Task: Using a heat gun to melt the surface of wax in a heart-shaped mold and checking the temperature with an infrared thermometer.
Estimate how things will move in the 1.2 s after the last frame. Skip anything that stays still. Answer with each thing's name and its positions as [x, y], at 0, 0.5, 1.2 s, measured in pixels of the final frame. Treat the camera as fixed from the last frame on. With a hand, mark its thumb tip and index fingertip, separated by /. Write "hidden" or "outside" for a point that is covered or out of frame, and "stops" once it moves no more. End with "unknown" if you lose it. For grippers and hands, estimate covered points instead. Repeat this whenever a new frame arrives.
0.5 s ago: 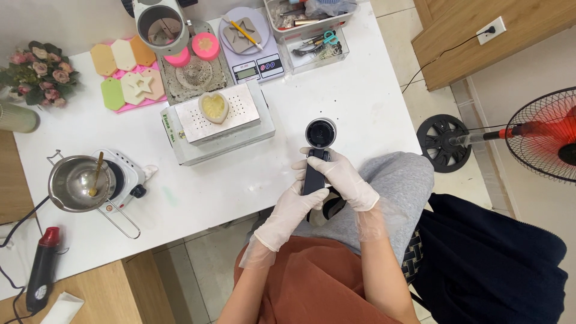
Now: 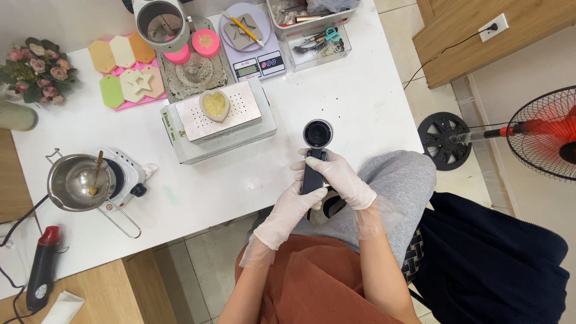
black infrared thermometer: [315, 154] [314, 154] [313, 132]
left hand: [324, 190]/[321, 189] [321, 190]/[320, 190] [242, 174]/[262, 166]
right hand: [310, 158]/[301, 152] [310, 157]/[300, 153] [305, 135]/[314, 135]

